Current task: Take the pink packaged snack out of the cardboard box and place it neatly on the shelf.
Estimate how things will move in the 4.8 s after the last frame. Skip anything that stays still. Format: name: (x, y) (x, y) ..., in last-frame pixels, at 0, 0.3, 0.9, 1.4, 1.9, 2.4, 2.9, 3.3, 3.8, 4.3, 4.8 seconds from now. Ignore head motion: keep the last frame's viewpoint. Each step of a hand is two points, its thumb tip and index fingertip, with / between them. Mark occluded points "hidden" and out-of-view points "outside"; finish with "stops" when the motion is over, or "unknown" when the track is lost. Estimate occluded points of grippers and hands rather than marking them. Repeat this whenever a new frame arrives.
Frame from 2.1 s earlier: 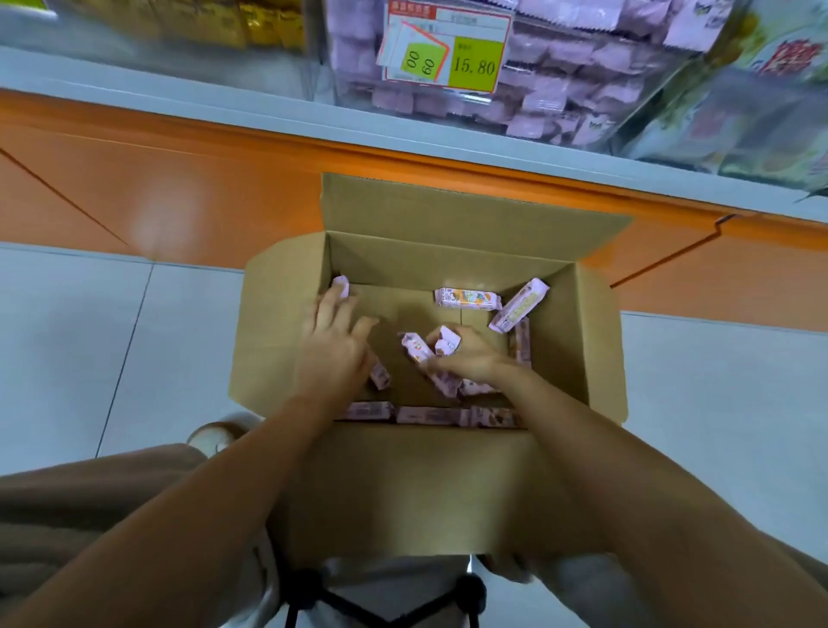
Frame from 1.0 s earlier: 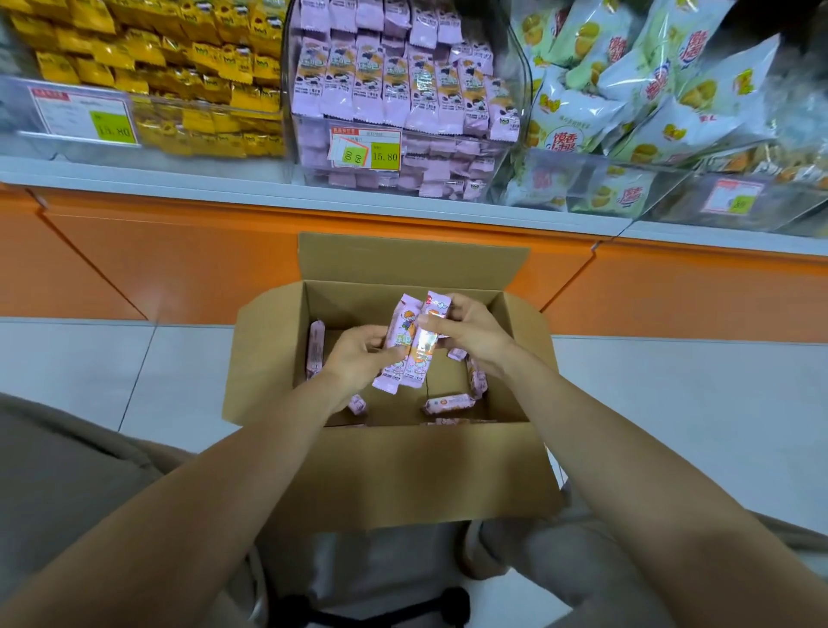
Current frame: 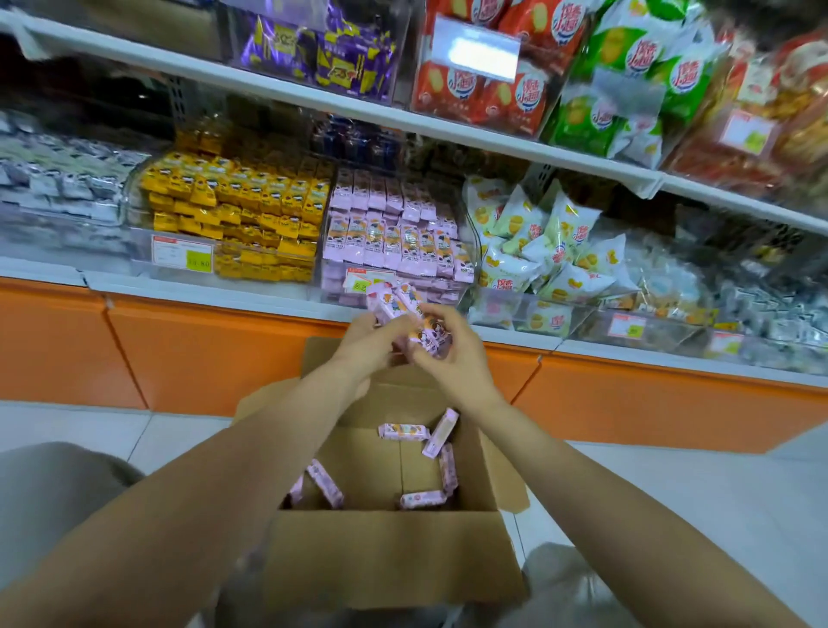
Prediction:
pink snack packet: (392, 315) (452, 236) (442, 209) (440, 209) (436, 207) (434, 204) (434, 201) (430, 209) (430, 209) (430, 209) hidden
pink snack packet: (417, 317) (468, 229) (448, 197) (449, 202) (442, 203) (439, 198) (434, 202) (430, 204) (443, 208) (443, 208) hidden
left hand: (417, 320)/(413, 324) (399, 250)/(403, 240) (377, 254)/(378, 239) (378, 253)/(378, 237) (377, 251)/(377, 235) (377, 251)/(378, 235) (377, 252)/(377, 234) (377, 253)/(378, 235) (376, 251)/(379, 233) (312, 401)/(306, 396) (304, 455)/(296, 419)
right hand: (405, 341)/(417, 308) (456, 239)/(469, 223) (439, 199)/(458, 214) (436, 198)/(451, 202) (415, 210)/(430, 202) (426, 213)/(432, 224) (434, 216)/(434, 218) (419, 215)/(419, 205) (406, 206)/(419, 185) (359, 382)/(353, 382) (303, 465)/(304, 423)

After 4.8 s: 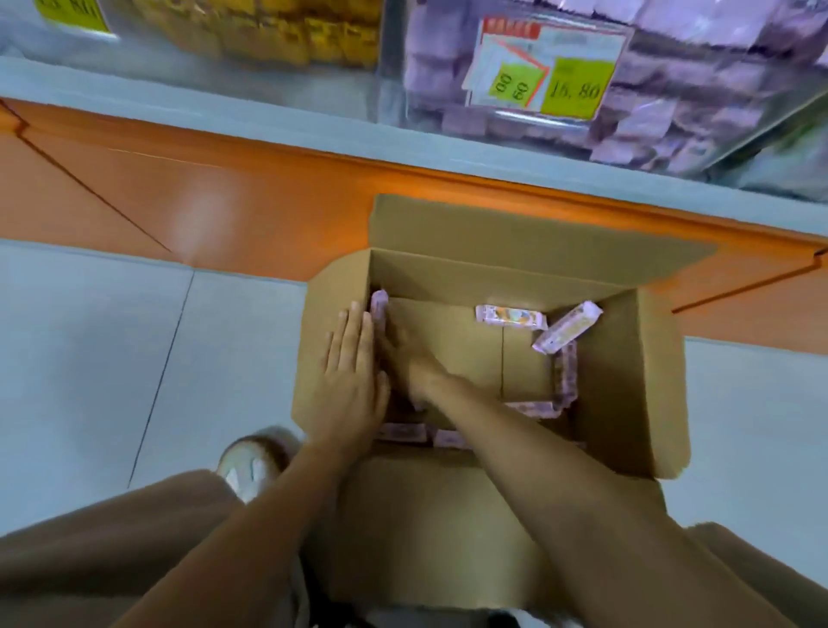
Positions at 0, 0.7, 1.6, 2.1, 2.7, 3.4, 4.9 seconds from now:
pink snack packet: (379, 311) (432, 329) (478, 329) (486, 338) (505, 350) (536, 373) outside
pink snack packet: hidden (380, 340) (454, 347) (445, 346) (464, 365) (522, 415) outside
pink snack packet: (420, 376) (444, 365) (468, 403) stops
left hand: (377, 371)/(364, 317) (381, 371)/(365, 318) (453, 376)/(465, 347) (443, 364)/(430, 337) (472, 358)/(466, 351) (542, 382)/(530, 355) outside
right hand: (377, 363)/(377, 307) (384, 393)/(370, 350) (479, 361)/(481, 353) (503, 358)/(514, 339) (523, 342)/(530, 329) (542, 343)/(546, 339) outside

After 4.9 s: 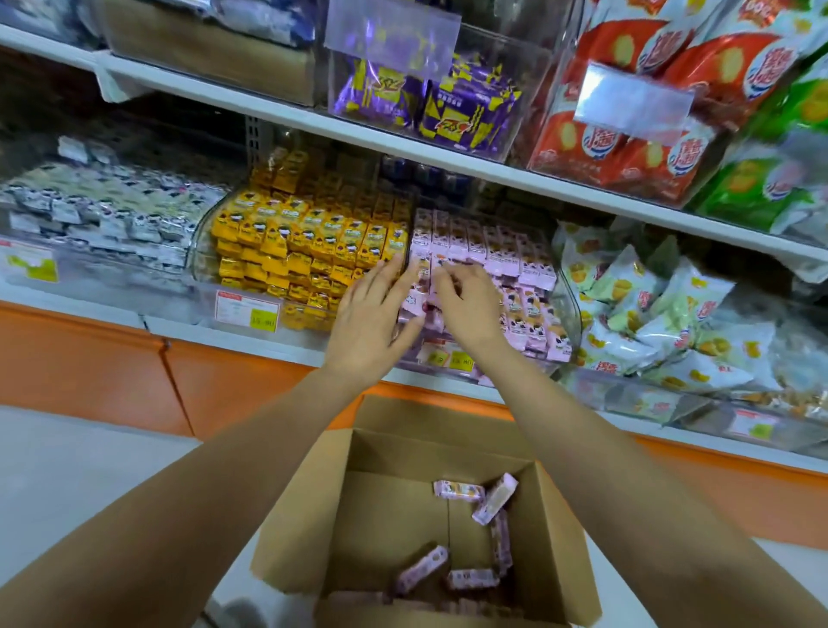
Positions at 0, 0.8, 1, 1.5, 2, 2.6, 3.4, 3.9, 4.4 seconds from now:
pink snack packet: (437, 278) (444, 282) (445, 275) (406, 299) (468, 270) (462, 272) (442, 281) stops
left hand: (419, 312)/(414, 264) (412, 328)/(420, 286) (427, 332)/(417, 302) (387, 305)/(390, 288) (390, 312)/(398, 270) (426, 319)/(437, 268) (418, 318)/(426, 269) (366, 501)/(370, 473) (359, 514)/(361, 490)
right hand: (438, 269)/(437, 273) (441, 308)/(440, 276) (449, 297)/(450, 277) (442, 305)/(447, 270) (483, 283)/(492, 265) (456, 284)/(463, 263) (442, 300)/(442, 271) (431, 513)/(426, 500) (454, 615)/(450, 606)

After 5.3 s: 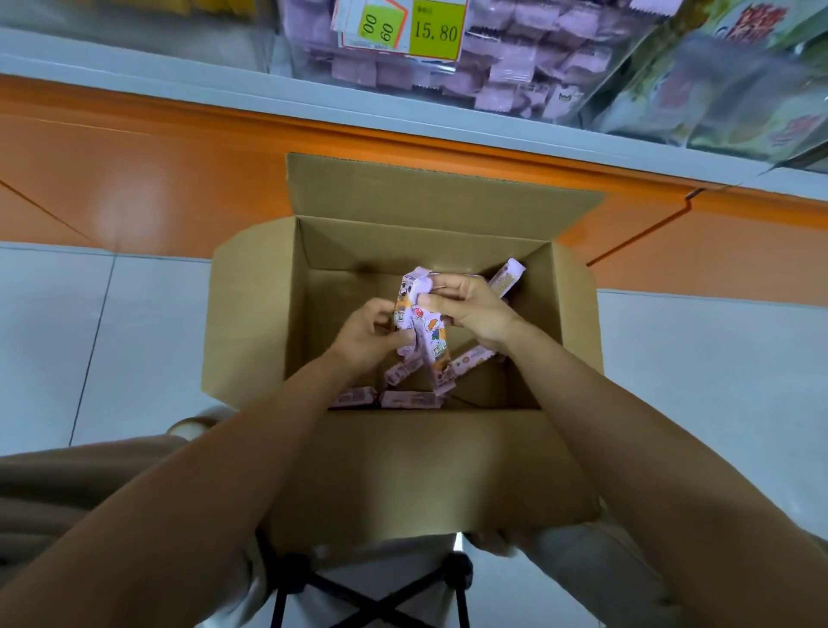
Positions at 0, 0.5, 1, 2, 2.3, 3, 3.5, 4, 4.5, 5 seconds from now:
pink snack packet: (409, 306) (408, 314) (400, 340) (424, 309) (434, 231) outside outside stops
pink snack packet: (433, 343) (444, 336) (452, 339) (463, 304) (486, 229) outside outside stops
left hand: (408, 338)/(404, 319) (414, 348)/(393, 321) (404, 360)/(398, 328) (463, 302)/(451, 278) (484, 213)/(464, 208) outside (351, 6)/outside (317, 320)/(316, 286) (322, 323)/(325, 289) (336, 320)/(340, 306)
right hand: (420, 302)/(414, 292) (438, 287)/(431, 284) (449, 291)/(439, 289) (465, 221)/(484, 209) (436, 305)/(489, 217) outside outside (418, 366)/(409, 353) (414, 389)/(413, 371) (420, 399)/(418, 385)

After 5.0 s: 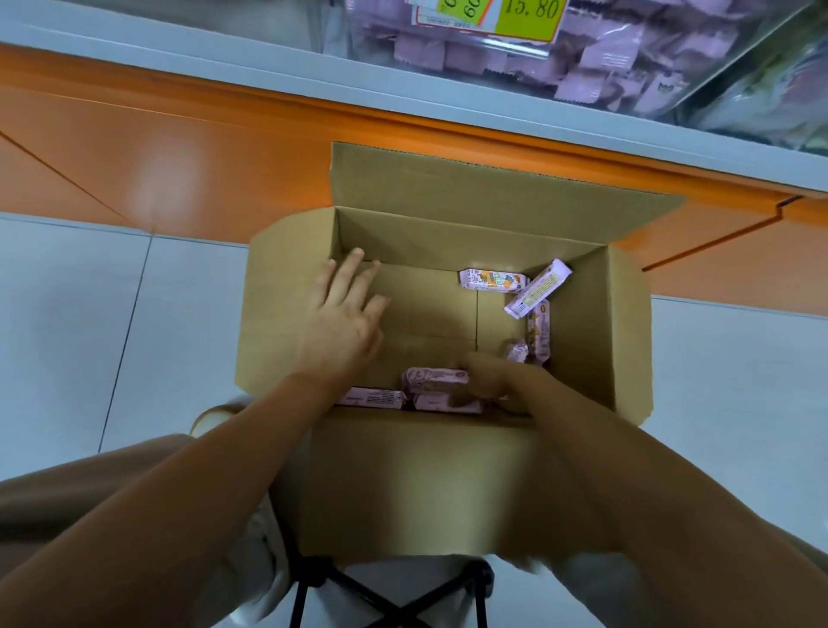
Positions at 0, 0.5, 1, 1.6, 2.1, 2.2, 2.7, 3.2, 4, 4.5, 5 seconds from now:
pink snack packet: (436, 378) (460, 338) (449, 298) (452, 276) (445, 245) (451, 238) (518, 298) (617, 13) outside outside hidden
pink snack packet: (448, 403) (469, 369) (502, 309) (522, 282) (534, 295) (530, 315) (568, 320) (718, 24) outside outside hidden
left hand: (371, 320)/(376, 304) (450, 367)/(441, 337) (445, 313)/(462, 330) (463, 310)/(469, 310) (468, 302)/(457, 267) (465, 314)/(452, 269) (586, 424)/(564, 353) outside/(733, 84) outside (387, 262)/(386, 212) (358, 295)/(350, 244)
right hand: (451, 404)/(449, 388) (475, 365)/(465, 315) (515, 315)/(510, 297) (518, 328)/(533, 274) (555, 364)/(560, 305) (581, 368)/(580, 305) (620, 325)/(678, 200) (688, 217)/outside outside (528, 272)/(525, 244) (476, 336)/(523, 310)

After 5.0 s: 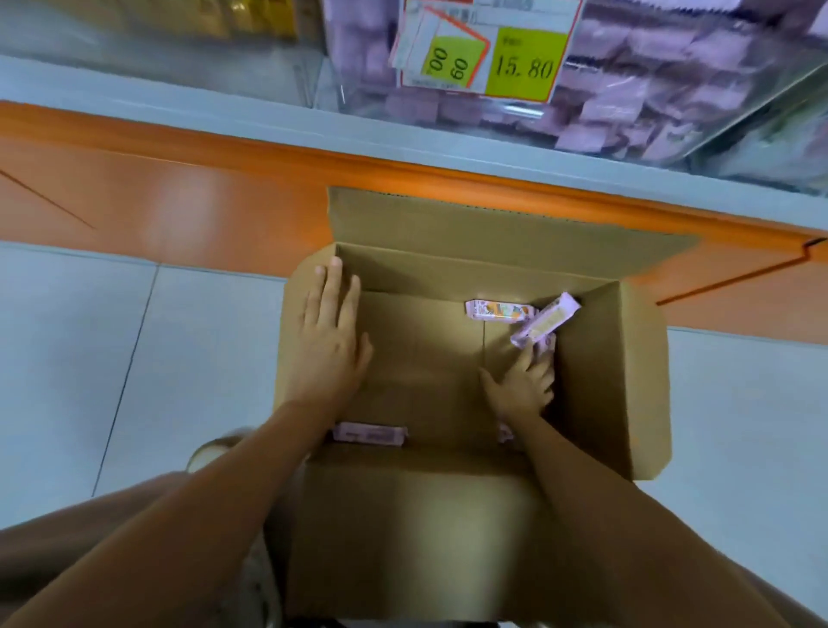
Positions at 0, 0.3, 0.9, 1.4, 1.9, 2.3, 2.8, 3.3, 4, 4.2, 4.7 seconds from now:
pink snack packet: (499, 311) (499, 311) (499, 311) (499, 311) (499, 311) (499, 311) (463, 330) (499, 372) (625, 332) outside outside
pink snack packet: (546, 320) (481, 332) (445, 343) (448, 342) (441, 343) (446, 365) (404, 348) (448, 353) (527, 307) (720, 178) outside
pink snack packet: (546, 350) (467, 358) (446, 395) stops
left hand: (358, 331)/(350, 279) (355, 332)/(350, 282) (352, 334)/(353, 294) (427, 341)/(425, 350) (436, 342)/(419, 336) (440, 374)/(430, 365) (414, 357)/(396, 349) (451, 378)/(442, 359) (617, 383)/(595, 348) outside/(822, 249) outside
right hand: (482, 369)/(532, 342) (493, 345)/(508, 328) (452, 385)/(467, 351) (458, 363)/(463, 350) (461, 373)/(463, 349) (473, 346)/(473, 328) (470, 347)/(476, 334) (506, 353)/(500, 329) (537, 459)/(619, 296) (724, 359)/outside outside

